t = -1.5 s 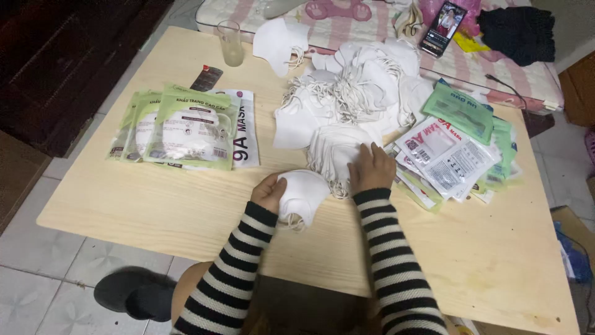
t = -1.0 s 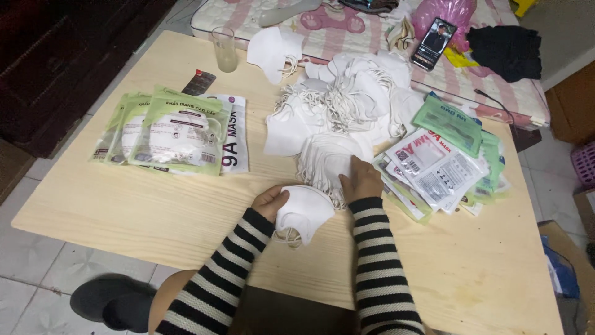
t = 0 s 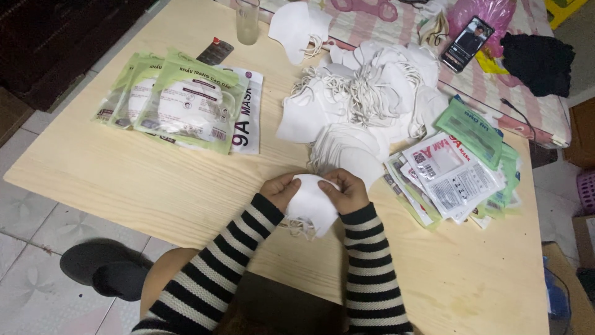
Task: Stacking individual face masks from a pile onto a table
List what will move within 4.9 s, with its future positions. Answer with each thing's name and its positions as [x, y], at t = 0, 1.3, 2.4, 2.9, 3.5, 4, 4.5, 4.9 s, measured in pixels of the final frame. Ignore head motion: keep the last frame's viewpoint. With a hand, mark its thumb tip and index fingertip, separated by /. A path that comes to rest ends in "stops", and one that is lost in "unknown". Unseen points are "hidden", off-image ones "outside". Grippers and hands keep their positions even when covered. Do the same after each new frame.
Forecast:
white face mask: [358, 166] [356, 180] hidden hidden hidden hidden hidden hidden
white face mask: hidden hidden [354, 165] [354, 172] [310, 196] hidden hidden hidden
white face mask: hidden hidden hidden hidden hidden [351, 163] [348, 169] [345, 184]
left hand: [299, 179]/[305, 174] [296, 180]/[299, 174] [300, 183]/[304, 178] [293, 180]/[296, 177] [296, 178]/[298, 173] [300, 182]/[303, 178] [297, 179]/[299, 173] [292, 174]/[295, 167]
right hand: [320, 183]/[324, 178] [374, 172]/[382, 166] [351, 174]/[376, 155] [377, 165]/[382, 164] [321, 183]/[325, 180] [347, 176]/[373, 156] [367, 167]/[374, 167] [364, 173]/[365, 170]

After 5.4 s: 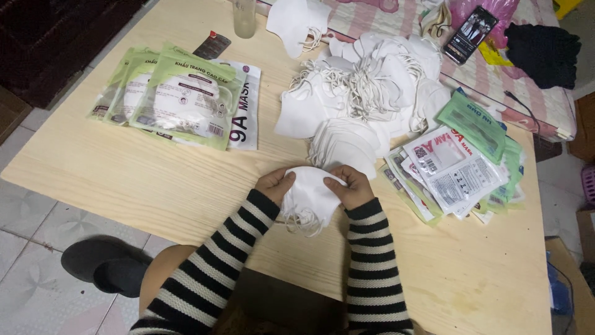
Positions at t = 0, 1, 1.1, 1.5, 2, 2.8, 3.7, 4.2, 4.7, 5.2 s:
white face mask: [351, 154] [357, 161] [360, 164] [321, 188] hidden hidden hidden hidden hidden hidden
white face mask: hidden hidden hidden hidden [348, 158] [337, 184] [312, 192] hidden hidden hidden
white face mask: hidden hidden hidden hidden hidden hidden hidden [346, 153] [348, 156] [357, 162]
left hand: [295, 171]/[299, 165] [288, 183]/[303, 180] [285, 182]/[300, 177] [302, 172]/[300, 173] [298, 177]/[300, 178] [291, 173]/[295, 170] [307, 178]/[306, 172] [296, 173]/[300, 168] [295, 175]/[301, 173] [292, 178]/[296, 168]
right hand: [325, 178]/[329, 177] [377, 160]/[381, 161] [381, 159]/[387, 162] [330, 177]/[336, 176] [349, 170]/[366, 157] [353, 169]/[356, 168] [326, 177]/[328, 176] [346, 169]/[370, 148] [345, 172]/[377, 149] [379, 161]/[383, 162]

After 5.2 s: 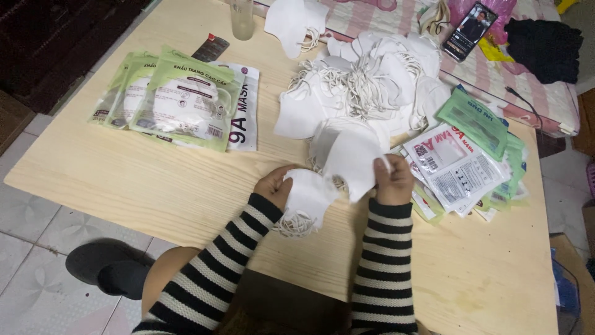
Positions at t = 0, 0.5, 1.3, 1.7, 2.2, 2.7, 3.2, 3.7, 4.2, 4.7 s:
white face mask: [355, 161] [313, 192] hidden hidden hidden hidden hidden hidden hidden hidden
white face mask: hidden hidden [348, 155] [355, 157] [320, 191] [321, 177] hidden hidden hidden hidden
white face mask: hidden hidden hidden hidden hidden hidden [349, 153] [362, 148] [313, 192] hidden
left hand: [291, 178]/[295, 168] [290, 174]/[293, 167] [288, 184]/[291, 165] [295, 185]/[298, 178] [296, 176]/[300, 178] [287, 170]/[294, 174] [290, 177]/[292, 176] [293, 184]/[295, 180] [282, 172]/[292, 174] [289, 180]/[294, 168]
right hand: [377, 159]/[381, 160] [328, 177]/[330, 174] [357, 166]/[374, 152] [382, 157]/[388, 157] [335, 176]/[339, 175] [355, 163]/[366, 153] [345, 171]/[379, 144] [380, 157]/[384, 159] [329, 182]/[330, 181] [346, 162]/[358, 154]

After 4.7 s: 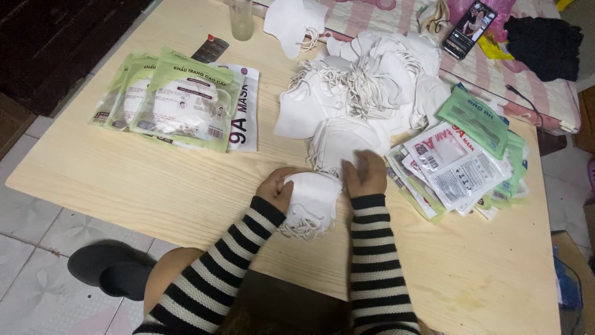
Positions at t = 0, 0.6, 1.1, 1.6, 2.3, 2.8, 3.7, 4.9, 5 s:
white face mask: [346, 149] [342, 154] [354, 159] [317, 192] hidden hidden hidden hidden hidden
white face mask: hidden hidden hidden hidden [343, 150] [354, 156] hidden hidden hidden
white face mask: hidden hidden hidden hidden hidden hidden [341, 148] [314, 187] hidden
left hand: [290, 179]/[295, 168] [289, 186]/[293, 170] [292, 186]/[300, 180] [303, 177]/[304, 185] [295, 181]/[299, 181] [295, 184]/[297, 178] [295, 179]/[298, 176] [291, 174]/[297, 172] [289, 171]/[296, 170]
right hand: [346, 162]/[358, 153] [356, 161]/[368, 153] [384, 157]/[388, 156] [336, 179]/[338, 174] [347, 166]/[373, 144] [389, 158]/[393, 157] [345, 163]/[369, 143] [332, 174]/[334, 172] [344, 164]/[342, 164]

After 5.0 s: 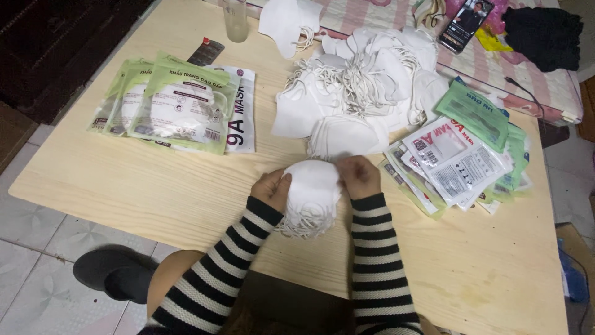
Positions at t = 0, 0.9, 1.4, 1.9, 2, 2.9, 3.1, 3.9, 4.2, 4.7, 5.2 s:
stack of white face masks: [310, 197] [312, 203] [308, 204] [311, 203] [311, 203] [312, 206] [308, 204] [305, 206] [303, 206] [297, 200] [303, 198]
white face mask: hidden [346, 147] [352, 166] [317, 195] [315, 194] hidden hidden hidden hidden hidden hidden
white face mask: hidden hidden hidden [334, 170] [334, 170] [334, 170] [355, 190] [354, 173] [322, 176] [320, 177] [321, 188]
left hand: [287, 170]/[295, 169] [293, 176]/[300, 174] [291, 177]/[298, 173] [283, 173]/[293, 174] [281, 175]/[291, 177] [296, 178]/[300, 178] [292, 176]/[297, 178] [282, 174]/[286, 166] [277, 171]/[283, 163] [279, 174]/[284, 160] [282, 172]/[285, 165]
right hand: [343, 161]/[341, 162] [369, 142]/[374, 144] [379, 160]/[387, 162] [334, 180]/[339, 176] [333, 179]/[336, 176] [339, 186]/[348, 158] [346, 178]/[355, 166] [365, 172]/[374, 171] [337, 174]/[343, 174] [320, 185]/[321, 187] [282, 212]/[291, 194]

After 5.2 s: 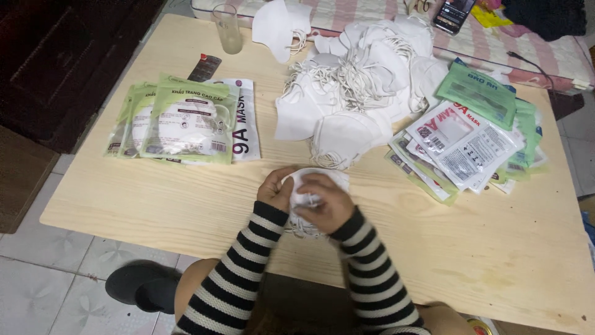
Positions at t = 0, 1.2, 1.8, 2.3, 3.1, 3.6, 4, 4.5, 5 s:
stack of white face masks: [310, 195] [319, 199] [322, 204] [316, 199] [344, 148] [349, 143] stops
white face mask: [342, 138] [343, 140] [323, 194] [267, 159] [292, 172] [294, 167] [309, 189] [311, 192] [285, 172]
white face mask: hidden hidden hidden hidden hidden [362, 155] [330, 187] [322, 191] [287, 170]
white face mask: hidden hidden hidden hidden hidden [356, 170] [335, 239] stops
left hand: [287, 173]/[289, 166] [298, 185]/[309, 180] [310, 181]/[311, 181] [247, 157]/[256, 158] [264, 161]/[273, 157] [280, 171]/[287, 159] [289, 177]/[300, 173] [296, 174]/[304, 171] [256, 163]/[263, 154]
right hand: [289, 211]/[296, 193] [376, 130]/[376, 129] [344, 179]/[346, 176] [317, 199]/[337, 161] [353, 152]/[376, 123] [364, 162]/[373, 157] [343, 185]/[350, 179] [321, 201]/[329, 190] [335, 223]/[341, 202]

